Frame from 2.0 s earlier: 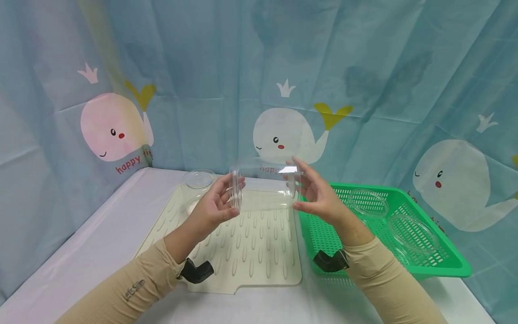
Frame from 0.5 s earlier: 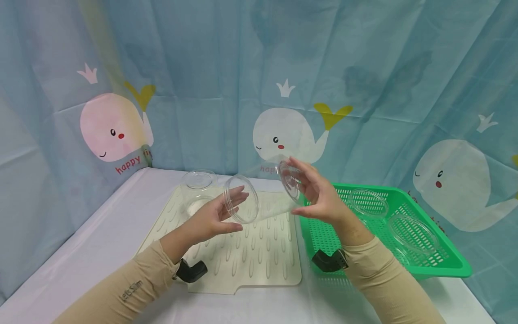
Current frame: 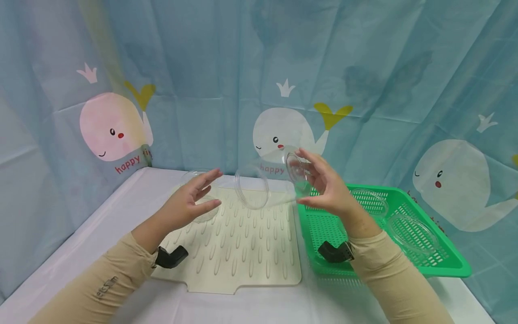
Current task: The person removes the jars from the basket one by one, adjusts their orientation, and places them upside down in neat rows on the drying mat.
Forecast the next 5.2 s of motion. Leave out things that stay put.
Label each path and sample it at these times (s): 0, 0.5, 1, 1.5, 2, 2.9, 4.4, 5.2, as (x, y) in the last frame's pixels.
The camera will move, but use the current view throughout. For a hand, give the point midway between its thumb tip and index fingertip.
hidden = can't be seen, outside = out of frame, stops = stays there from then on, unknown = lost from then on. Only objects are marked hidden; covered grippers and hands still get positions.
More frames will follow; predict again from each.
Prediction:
clear plastic jar: (275, 179) (279, 170) (282, 167) (285, 166) (285, 169) (272, 181) (259, 199) (261, 198)
left hand: (214, 186) (172, 169) (156, 184) (158, 202) (167, 221) stops
right hand: (293, 175) (295, 167) (297, 163) (299, 162) (294, 164) (277, 170) (259, 187) (259, 185)

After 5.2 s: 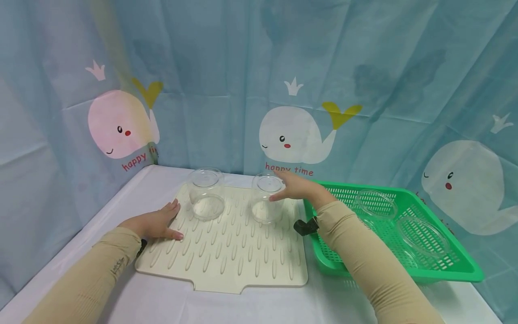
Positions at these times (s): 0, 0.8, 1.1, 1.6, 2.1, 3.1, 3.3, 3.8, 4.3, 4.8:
clear plastic jar: (372, 213) (372, 213) (372, 213) (372, 213) (372, 213) (360, 218) (355, 217) (341, 216) stops
right hand: (265, 185) (286, 166) (305, 167) (335, 178) (361, 187) (356, 203) (353, 203) (344, 203) (340, 205) (336, 206)

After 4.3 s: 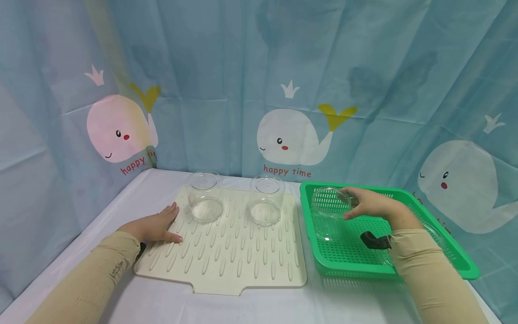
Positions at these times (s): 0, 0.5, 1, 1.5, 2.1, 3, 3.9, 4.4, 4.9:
clear plastic jar: (331, 213) (329, 213) (332, 211) (334, 213) (338, 204) (316, 196) (272, 223) (271, 227) (272, 221)
right hand: (337, 206) (333, 207) (332, 200) (331, 200) (338, 191) (308, 187) (268, 220) (267, 223) (278, 207)

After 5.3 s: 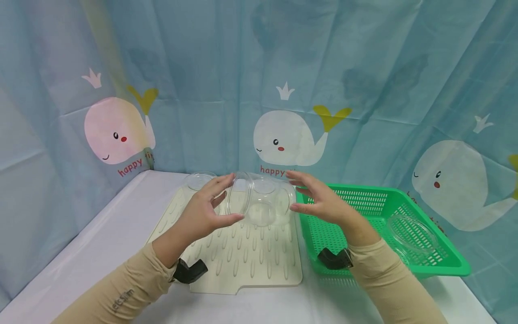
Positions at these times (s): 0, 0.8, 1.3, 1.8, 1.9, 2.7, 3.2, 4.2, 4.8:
clear plastic jar: (261, 197) (261, 190) (261, 189) (259, 185) (256, 183) (237, 195) (229, 207) (213, 218) (206, 221)
left hand: (233, 196) (228, 187) (231, 192) (219, 183) (213, 178) (179, 181) (169, 198) (173, 222) (170, 222)
right hand: (283, 191) (281, 193) (286, 185) (282, 181) (278, 181) (249, 193) (237, 201) (215, 210) (209, 209)

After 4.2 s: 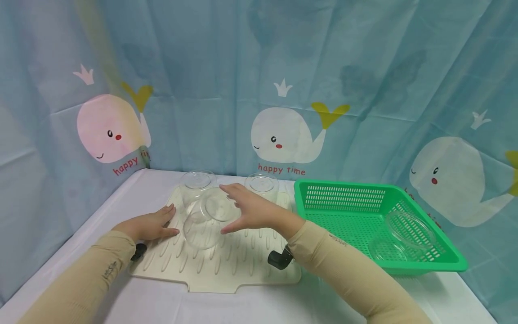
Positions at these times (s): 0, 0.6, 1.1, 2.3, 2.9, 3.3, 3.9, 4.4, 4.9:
clear plastic jar: (210, 218) (204, 221) (204, 227) stops
clear plastic jar: (400, 238) (400, 238) (400, 238) (400, 238) (400, 238) (400, 238) (400, 238) (399, 237) (370, 221)
right hand: (213, 209) (207, 208) (205, 214) (217, 196) (273, 177) (331, 174) (394, 195) (394, 213) (381, 210)

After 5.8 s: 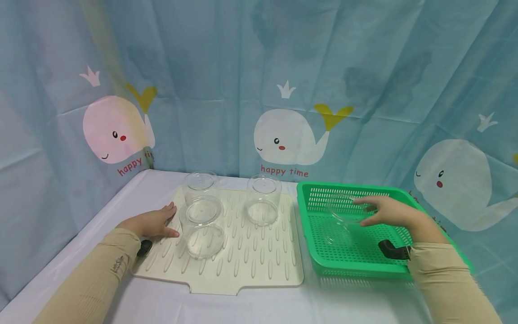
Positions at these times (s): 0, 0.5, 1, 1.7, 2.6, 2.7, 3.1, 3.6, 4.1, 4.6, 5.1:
clear plastic jar: (343, 220) (330, 220) (327, 219) (327, 213) (327, 208) (327, 205) (320, 195) (288, 194) (260, 207) (257, 216) (262, 205)
right hand: (353, 215) (337, 209) (331, 211) (329, 204) (325, 194) (325, 192) (319, 187) (291, 191) (265, 207) (261, 214) (274, 198)

